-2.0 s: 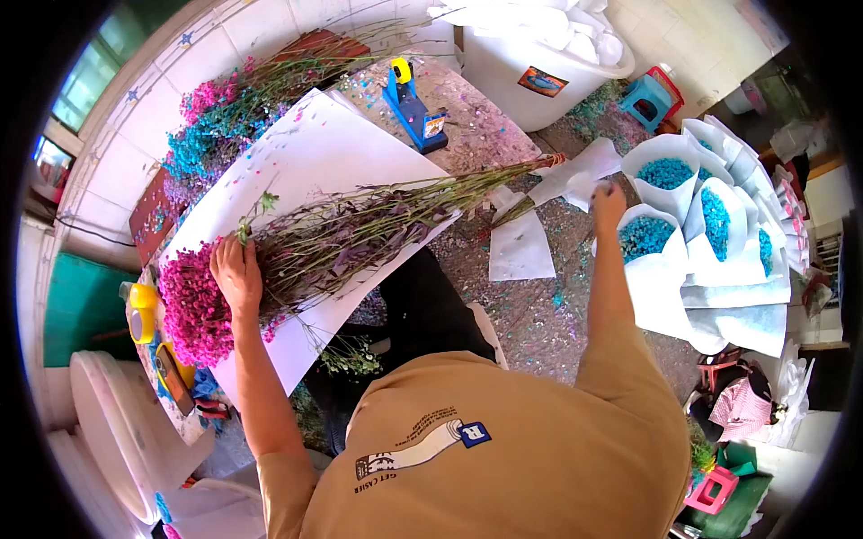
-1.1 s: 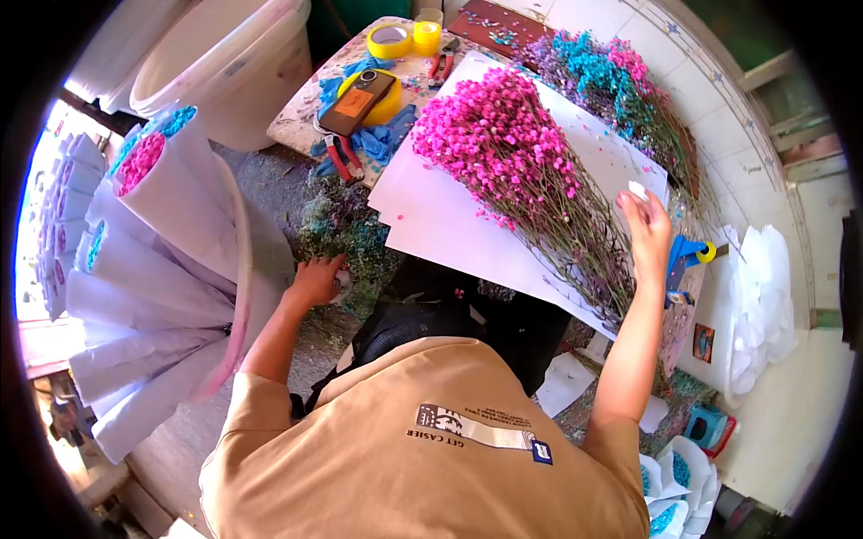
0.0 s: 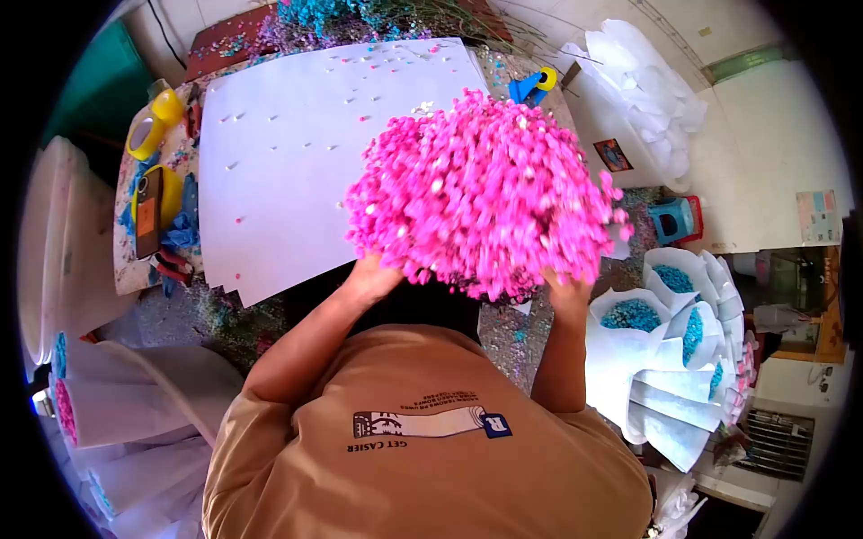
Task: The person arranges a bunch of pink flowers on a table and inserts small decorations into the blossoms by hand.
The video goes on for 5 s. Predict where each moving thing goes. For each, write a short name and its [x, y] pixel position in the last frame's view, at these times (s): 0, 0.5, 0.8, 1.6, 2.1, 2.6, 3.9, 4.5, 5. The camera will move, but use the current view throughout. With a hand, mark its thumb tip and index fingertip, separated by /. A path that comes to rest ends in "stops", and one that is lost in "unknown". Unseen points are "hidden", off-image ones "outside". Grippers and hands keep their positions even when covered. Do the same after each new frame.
bunch of pink flowers: [485, 202] [461, 175] [426, 181] [403, 188] [398, 191] [401, 189] [406, 188] [398, 184] [402, 181]
left hand: [419, 253]/[426, 224] [370, 223]/[368, 200] [354, 224]/[361, 209] [337, 254]/[337, 257] [258, 281]/[252, 270] [281, 262]/[273, 258] [304, 219]/[301, 212] [251, 240]/[252, 236] [285, 255]/[284, 247]
right hand: [535, 260]/[562, 216] [574, 181]/[576, 153] [502, 151]/[495, 137] [457, 199]/[472, 145] [435, 225]/[463, 150] [430, 227]/[453, 161] [444, 280]/[497, 196] [314, 262]/[303, 252] [313, 261]/[301, 250]

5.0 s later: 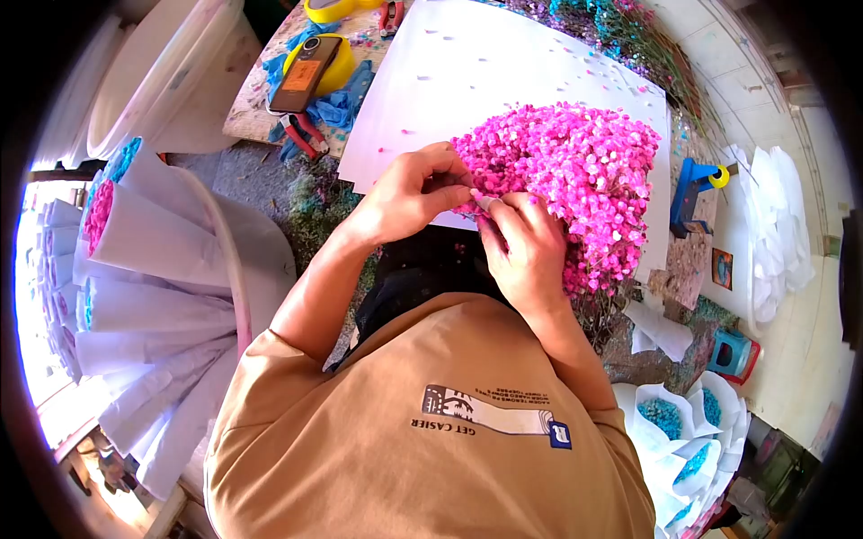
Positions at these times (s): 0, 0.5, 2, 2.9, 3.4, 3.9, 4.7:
bunch of pink flowers: [569, 189] [566, 190] [566, 186] [549, 181] [550, 180] [561, 183] [563, 184]
left hand: [466, 198]/[468, 190] [464, 162]/[464, 170] [475, 154]/[474, 142] [452, 117]/[458, 128] [462, 127]/[465, 120] [497, 122]/[501, 116] [525, 149]/[537, 145]
right hand: [489, 221]/[488, 205] [486, 229]/[483, 212] [489, 236]/[478, 218] [490, 234]/[480, 216] [490, 234]/[482, 217] [490, 236]/[486, 220] [502, 248]/[495, 228]

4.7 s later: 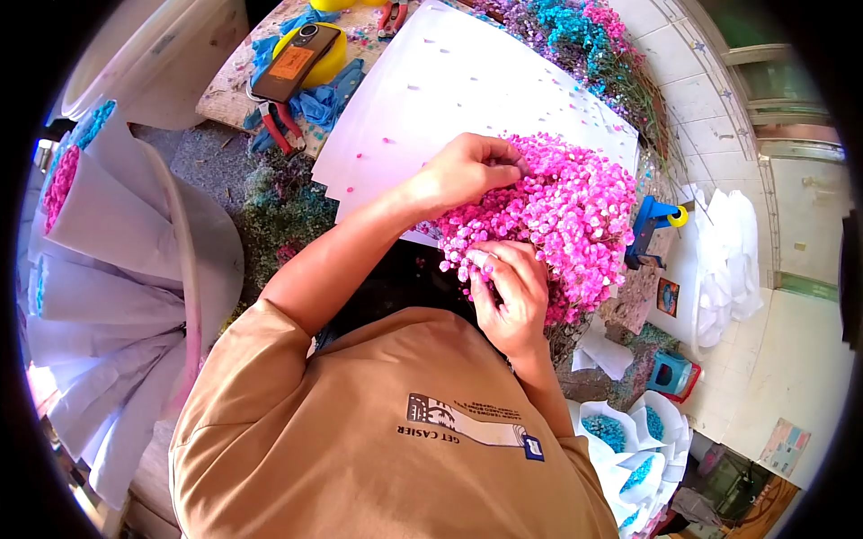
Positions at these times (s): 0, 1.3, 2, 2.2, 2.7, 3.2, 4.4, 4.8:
bunch of pink flowers: [546, 218] [562, 229] [563, 232] [564, 234] [574, 247] [575, 254] [583, 255] [591, 257]
left hand: [513, 180]/[524, 177] [561, 191]/[564, 169] [562, 193]/[557, 195] [539, 197]/[537, 192] [598, 183]/[598, 191] [637, 207]/[635, 206] [576, 235]/[579, 177] [592, 243]/[595, 216]
right hand: [480, 273]/[478, 254] [598, 271]/[615, 249] [613, 272]/[629, 253] [616, 275]/[633, 257] [621, 261]/[655, 252] [624, 257]/[660, 250] [631, 258]/[678, 256] [617, 265]/[666, 254]

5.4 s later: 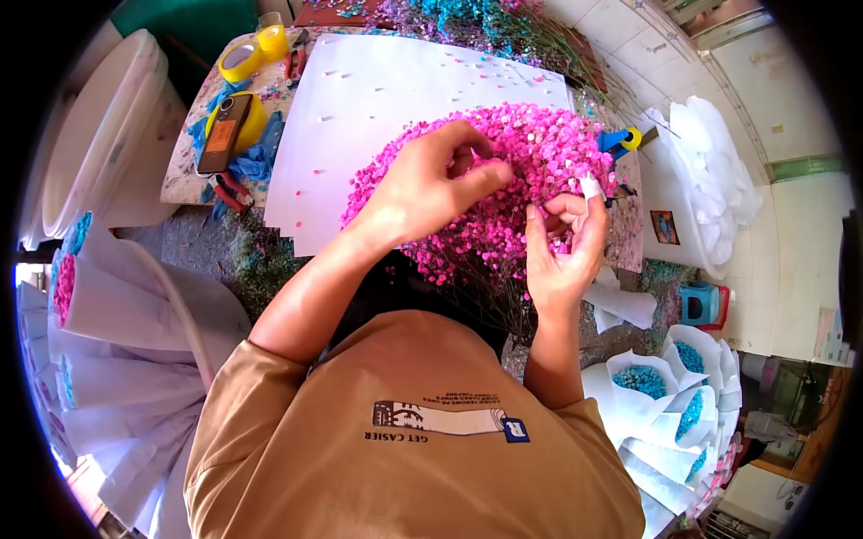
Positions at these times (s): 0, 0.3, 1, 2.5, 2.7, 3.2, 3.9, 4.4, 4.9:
bunch of pink flowers: [496, 199] [494, 196] [488, 196] [487, 193] [486, 190] [488, 193] [487, 196] [474, 199] [474, 205]
left hand: [495, 174]/[485, 159] [479, 151]/[474, 152] [487, 167]/[480, 161] [489, 124]/[496, 130] [532, 134]/[525, 126] [535, 129]/[519, 128] [528, 143]/[529, 136] [366, 292]/[374, 288] [456, 194]/[456, 172]
right hand: [532, 209]/[588, 177] [537, 208]/[585, 176] [496, 215]/[549, 166] [511, 206]/[565, 163] [509, 210]/[566, 164] [513, 209]/[564, 158] [505, 215]/[544, 165] [583, 213]/[609, 183] [502, 237]/[523, 183]

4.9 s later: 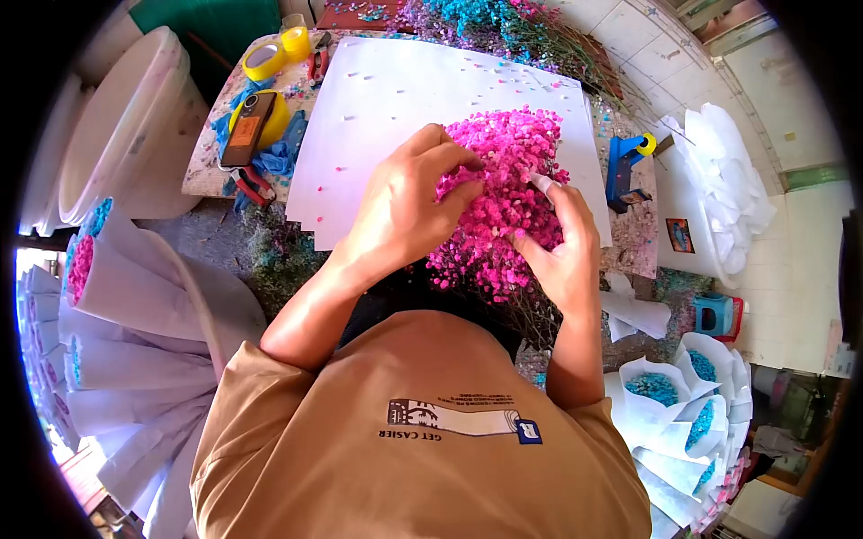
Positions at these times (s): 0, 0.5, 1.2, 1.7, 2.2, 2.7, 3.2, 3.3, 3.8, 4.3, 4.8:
left hand: [475, 187]/[476, 166] [489, 191]/[484, 178] [479, 196]/[479, 176] [479, 182]/[473, 171] [466, 190]/[464, 173] [491, 244]/[489, 230] [486, 237]/[492, 228] [467, 235]/[472, 228] [462, 251]/[469, 233] [424, 212]/[425, 206] [467, 266]/[465, 250]
right hand: [519, 233]/[539, 181] [508, 210]/[522, 192] [503, 206]/[515, 189] [497, 207]/[505, 186] [492, 209]/[498, 192] [551, 218]/[566, 191] [537, 263]/[549, 239] [529, 265]/[541, 241] [511, 263]/[521, 245] [509, 259]/[516, 243] [505, 261]/[513, 242]

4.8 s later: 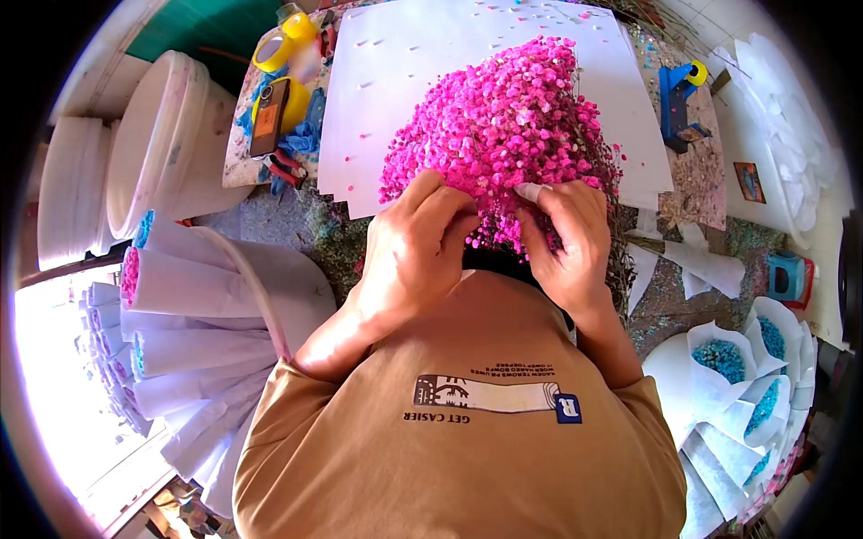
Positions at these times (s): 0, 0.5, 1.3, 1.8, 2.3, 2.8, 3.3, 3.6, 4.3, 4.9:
bunch of pink flowers: [502, 141] [518, 137] [521, 137] [526, 135] [523, 132] [508, 130] [494, 150] [487, 144] [497, 141] [499, 137]
left hand: [476, 222]/[471, 204] [462, 175]/[467, 158] [466, 193]/[463, 182] [477, 164]/[473, 148] [498, 176]/[494, 159] [517, 188]/[527, 165] [447, 225]/[455, 214] [471, 220]/[500, 194] [489, 160]/[481, 122] [498, 160]/[495, 137]
right hand: [527, 213]/[528, 190] [523, 213]/[523, 196] [522, 213]/[522, 197] [513, 221]/[509, 208] [512, 223]/[507, 207] [517, 245]/[518, 234] [545, 152]/[565, 109] [535, 164]/[547, 143] [547, 160]/[559, 152] [537, 168]/[546, 157]

